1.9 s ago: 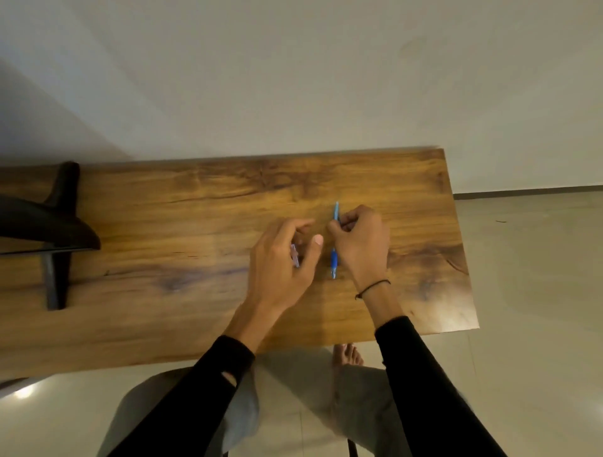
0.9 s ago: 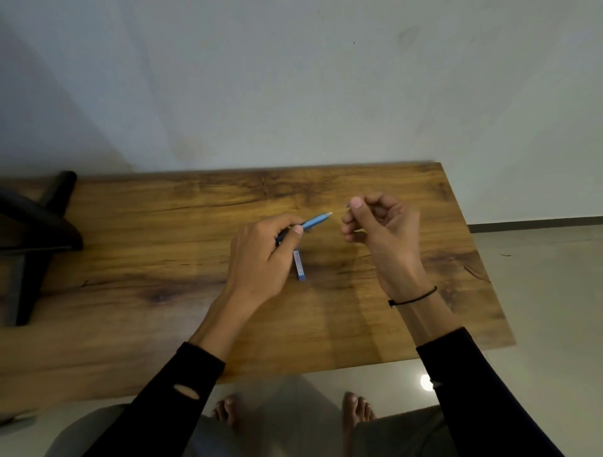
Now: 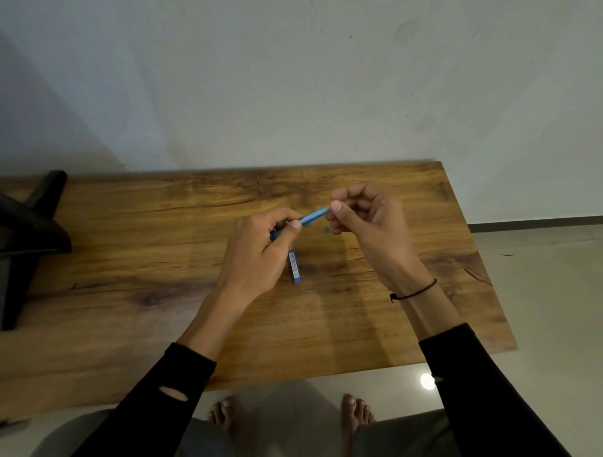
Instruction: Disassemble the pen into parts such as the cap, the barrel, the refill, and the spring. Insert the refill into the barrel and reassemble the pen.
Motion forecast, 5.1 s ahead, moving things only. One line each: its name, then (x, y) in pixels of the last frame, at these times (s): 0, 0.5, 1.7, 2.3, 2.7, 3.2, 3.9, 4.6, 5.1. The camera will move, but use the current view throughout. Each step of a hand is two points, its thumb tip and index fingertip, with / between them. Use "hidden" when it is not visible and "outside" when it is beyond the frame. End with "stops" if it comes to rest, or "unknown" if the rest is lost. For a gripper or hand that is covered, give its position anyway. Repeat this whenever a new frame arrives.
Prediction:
blue mechanical pencil: (294, 226) (297, 229) (361, 267) (370, 290) stops
slim lead refill case: (294, 266) (294, 266) (291, 259) (306, 241) (299, 237) (287, 218) (332, 233) (325, 237) (300, 248)
small blue case cap: hidden hidden (287, 242) (319, 228) (324, 228) hidden hidden (326, 259) (326, 259)
left hand: (296, 219)/(310, 224) (301, 219)/(314, 226) (299, 248)/(281, 261) (311, 242)/(307, 240) (320, 228)/(319, 233) (300, 214)/(303, 217) (345, 236)/(348, 219) (337, 243)/(339, 227) (309, 252)/(313, 243)
right hand: (333, 206)/(333, 202) (353, 226)/(354, 231) (360, 233)/(378, 239) (323, 228)/(321, 226) (327, 229)/(333, 227) (323, 257)/(325, 257) (414, 173)/(328, 157) (443, 170)/(348, 149) (457, 165)/(359, 142)

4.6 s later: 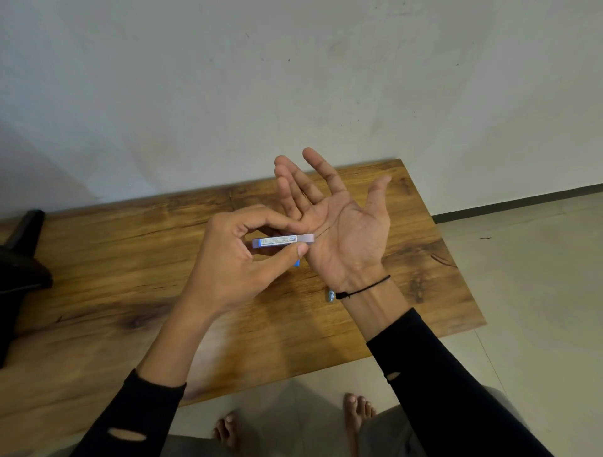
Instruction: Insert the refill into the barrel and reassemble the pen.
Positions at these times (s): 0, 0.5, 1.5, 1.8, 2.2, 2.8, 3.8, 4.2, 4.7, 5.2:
blue mechanical pencil: (331, 295) (331, 295) (331, 295) (331, 295) (331, 295) (331, 295) (297, 231) (277, 212) (279, 205) (277, 205)
slim lead refill case: (282, 241) (268, 255) hidden hidden (267, 261) stops
thin pencil lead: (323, 231) (327, 225) (331, 227) (323, 229) (292, 203) hidden (330, 178) (326, 155) (325, 154) hidden
left hand: (300, 246)/(300, 231) (282, 258)/(284, 249) (321, 237)/(317, 231) (313, 232)/(310, 233) (283, 200)/(284, 202) (349, 269)/(321, 278) (301, 243)/(298, 234) (282, 215)/(283, 206) (280, 208)/(281, 200) (278, 211)/(279, 200)
right hand: (386, 168)/(303, 159) (397, 163)/(312, 151) (397, 164)/(314, 157) (390, 163)/(309, 158) (300, 199)/(295, 189) (320, 185)/(325, 189) (343, 166)/(345, 169) (339, 148)/(342, 149) (336, 151)/(340, 144) (319, 164)/(318, 152)

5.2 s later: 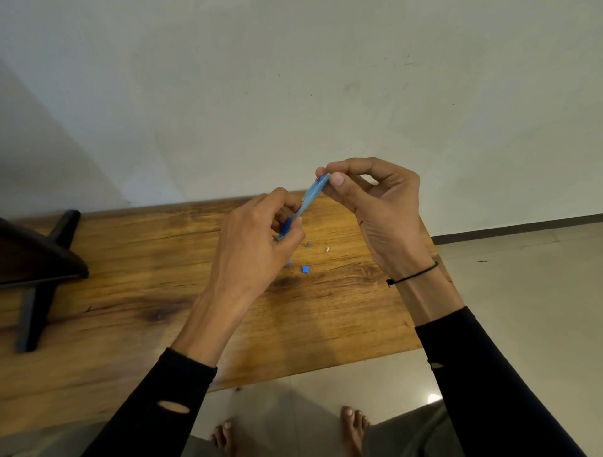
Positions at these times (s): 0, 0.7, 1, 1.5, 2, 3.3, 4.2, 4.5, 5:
blue mechanical pencil: (299, 212) (277, 211) (280, 218) (290, 225) (285, 229) (272, 222) (278, 228) (283, 216) (371, 162)
tiny translucent pencil end cap: (307, 244) (307, 244) (307, 244) (307, 244) (307, 244) hidden (319, 209) (324, 188) (422, 120)
tiny white pencil eraser: (327, 249) (327, 229) (328, 219) (328, 201) (326, 204) (313, 195) hidden hidden hidden
left hand: (296, 219)/(297, 209) (282, 216)/(281, 212) (287, 223)/(290, 218) (290, 231)/(292, 226) (289, 231)/(291, 225) (278, 227)/(281, 222) (281, 230)/(284, 222) (285, 221)/(288, 215) (283, 161)/(274, 165)
right hand: (334, 181)/(332, 171) (331, 247)/(331, 248) (330, 217)/(333, 219) (336, 198)/(335, 197) (331, 202)/(332, 201) (327, 211)/(325, 206) (322, 211)/(318, 203) (316, 200)/(309, 199) (420, 118)/(385, 149)

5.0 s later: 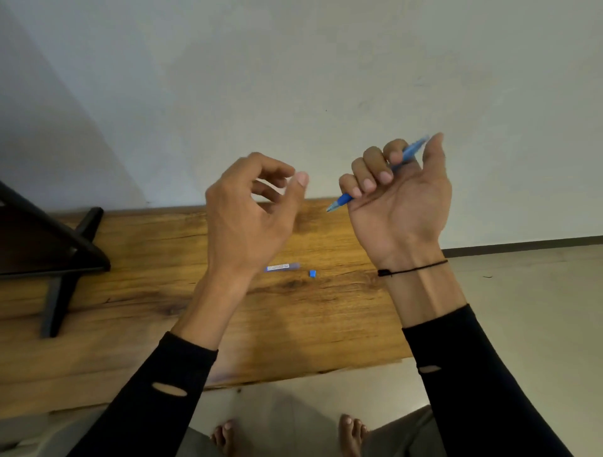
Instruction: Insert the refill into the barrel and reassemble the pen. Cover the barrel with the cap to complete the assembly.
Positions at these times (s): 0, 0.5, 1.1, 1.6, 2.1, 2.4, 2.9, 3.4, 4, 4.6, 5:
blue mechanical pencil: (379, 174) (499, 133) (496, 133) (486, 137) (370, 186) (327, 201) (332, 242) (327, 249) (335, 254) stops
slim lead refill case: (282, 268) (282, 268) (282, 268) (282, 268) (282, 268) (282, 268) (285, 265) (288, 262) (284, 255) (297, 241) (298, 242)
small blue case cap: (313, 273) (313, 273) (313, 273) (313, 273) (313, 273) (313, 273) (313, 273) (313, 273) (314, 254) (315, 234) (314, 239)
tiny translucent pencil end cap: (426, 139) (558, 102) (557, 96) (541, 96) (379, 137) (335, 160) (331, 219) (327, 230) (324, 230) hidden hidden
left hand: (298, 170)/(289, 173) (275, 149)/(277, 152) (279, 154)/(283, 157) (286, 166)/(290, 163) (338, 213)/(341, 212) (327, 225)/(322, 222) (305, 251)/(300, 243) (289, 259)/(291, 257) (289, 251)/(288, 247) (303, 241)/(301, 235) (305, 242)/(303, 235)
right hand: (424, 136)/(392, 163) (527, 102)/(505, 146) (526, 97)/(507, 143) (516, 97)/(495, 139) (375, 146)/(351, 150) (330, 194)/(330, 195) (332, 241)/(337, 245) (326, 249)/(334, 240) (313, 271)/(308, 263) (319, 236)/(319, 230) (318, 240)/(317, 237)

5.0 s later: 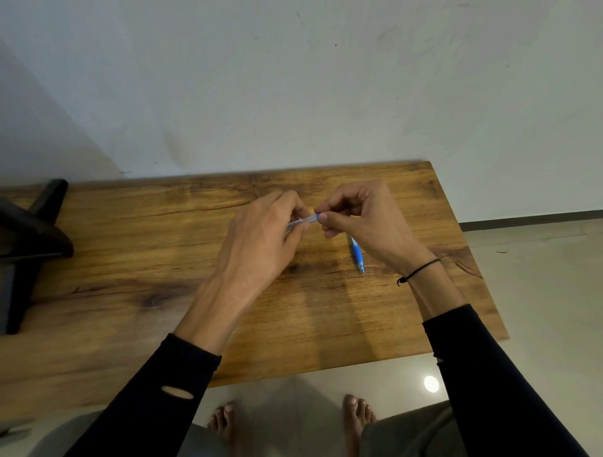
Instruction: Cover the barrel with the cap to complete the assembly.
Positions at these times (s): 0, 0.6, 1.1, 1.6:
slim lead refill case: (299, 222) (299, 213) (301, 227) (314, 240)
small blue case cap: (318, 217) (305, 195) (300, 204) (311, 225)
left hand: (307, 220)/(305, 213) (303, 209)/(301, 202) (303, 214)/(300, 211) (291, 225)/(290, 224)
right hand: (323, 218)/(323, 215) (302, 224)/(309, 190) (299, 258)/(300, 198) (315, 273)/(313, 216)

